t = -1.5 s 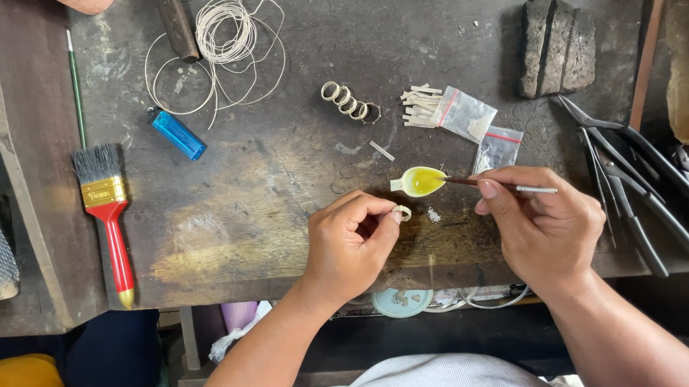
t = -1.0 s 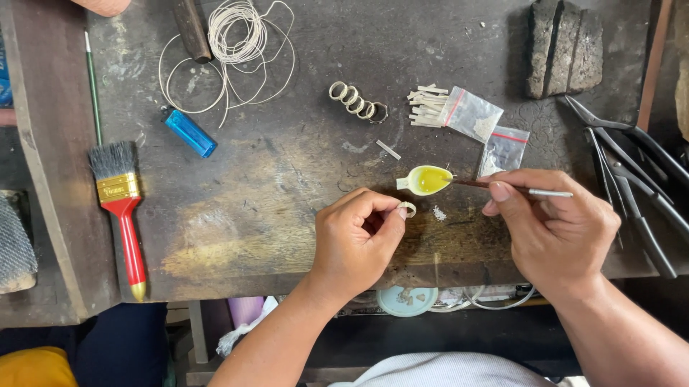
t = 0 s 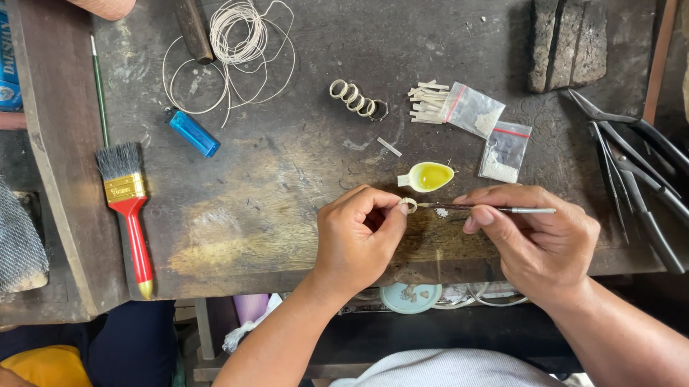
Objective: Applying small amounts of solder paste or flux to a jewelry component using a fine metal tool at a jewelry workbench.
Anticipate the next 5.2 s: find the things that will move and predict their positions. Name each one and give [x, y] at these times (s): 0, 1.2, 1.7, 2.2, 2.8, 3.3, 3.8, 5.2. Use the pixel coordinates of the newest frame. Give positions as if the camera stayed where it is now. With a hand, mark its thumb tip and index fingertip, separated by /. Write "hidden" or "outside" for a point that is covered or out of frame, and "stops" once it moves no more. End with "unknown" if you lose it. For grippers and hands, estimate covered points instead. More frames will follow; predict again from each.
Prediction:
small silver ring: [408, 205] [409, 212] [408, 217] [408, 217] [411, 222] stops
thin brown and silver brush: [487, 209] [504, 192] [491, 199] [493, 200] [485, 205] [482, 205] stops
left hand: [401, 203]/[399, 215] [404, 210]/[407, 204] [403, 213]/[407, 207] [401, 213]/[407, 209] [404, 218]/[409, 213] stops
right hand: [477, 207]/[477, 201] [495, 193]/[496, 186] [480, 198]/[485, 193] [482, 197]/[486, 194] [488, 201]/[487, 201] [485, 203]/[484, 199] [484, 205]/[482, 203] [480, 211]/[478, 203]

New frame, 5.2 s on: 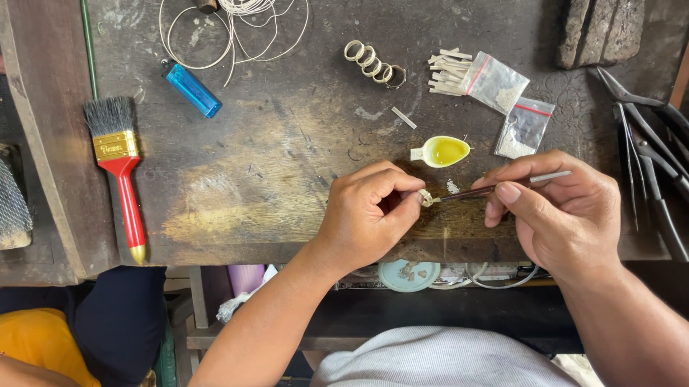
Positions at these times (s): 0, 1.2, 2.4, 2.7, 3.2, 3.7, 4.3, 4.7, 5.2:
thin brown and silver brush: [501, 186] [515, 178] [502, 186] stops
right hand: [499, 187]/[497, 180] [504, 174]/[506, 172] [502, 182]/[500, 181] [506, 180]/[503, 179] [507, 186]/[507, 182] [500, 191]/[502, 181] [503, 188]/[503, 178] stops

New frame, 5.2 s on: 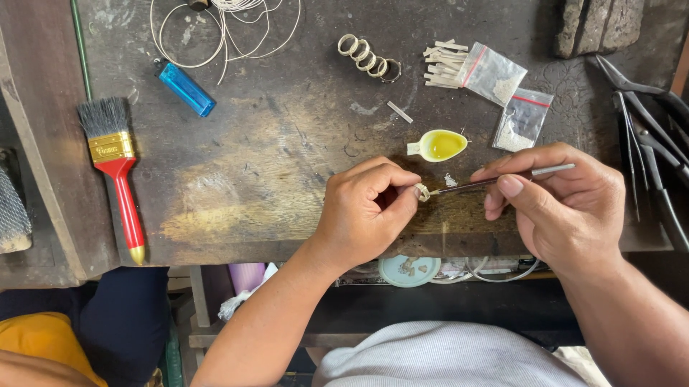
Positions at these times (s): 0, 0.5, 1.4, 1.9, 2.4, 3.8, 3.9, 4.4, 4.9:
small silver ring: [422, 192] [421, 190] [421, 191] [421, 192] [421, 192] [412, 193] [408, 191] [379, 188] [375, 183]
thin brown and silver brush: [502, 180] [520, 173] [520, 174] [503, 178] [500, 178] [527, 161] [528, 161] [534, 165] [538, 166]
left hand: [413, 185]/[418, 186] [414, 185]/[417, 186] [412, 184]/[416, 187] [414, 185]/[418, 187] [413, 185]/[417, 187] [410, 194]/[414, 189] [406, 192]/[410, 192] [380, 187]/[376, 200] [374, 183]/[371, 195]
right hand: [500, 179]/[500, 172] [512, 166]/[514, 165] [513, 164]/[513, 168] [507, 173]/[506, 173] [501, 173]/[500, 172] [541, 149]/[539, 156] [542, 149]/[538, 157] [547, 151]/[543, 163] [543, 156]/[536, 163]

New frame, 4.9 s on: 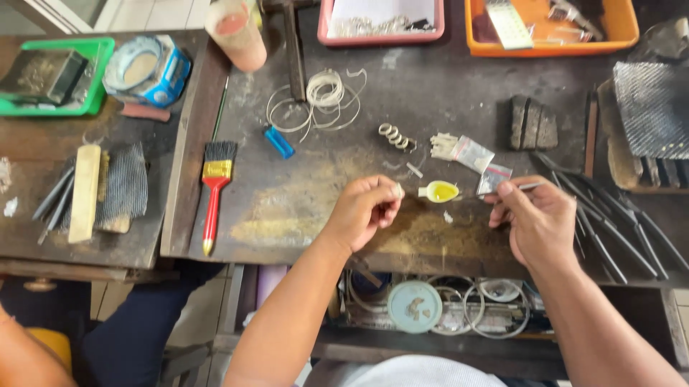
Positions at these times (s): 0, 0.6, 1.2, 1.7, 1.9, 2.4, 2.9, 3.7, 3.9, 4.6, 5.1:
small silver ring: [399, 192] [404, 194] [406, 194] [407, 193] [407, 193] [405, 189] [405, 189] [379, 120] [382, 120] stops
left hand: [399, 193]/[396, 200] [402, 197]/[399, 199] [402, 195]/[399, 197] [403, 195]/[401, 197] [402, 193]/[402, 195] [402, 188]/[405, 188] [403, 189]/[406, 188] [373, 116]/[378, 119] [378, 115]/[379, 120] [375, 118]/[383, 125] [374, 118]/[384, 124]
right hand: [502, 184]/[500, 191] [502, 192]/[498, 196] stops

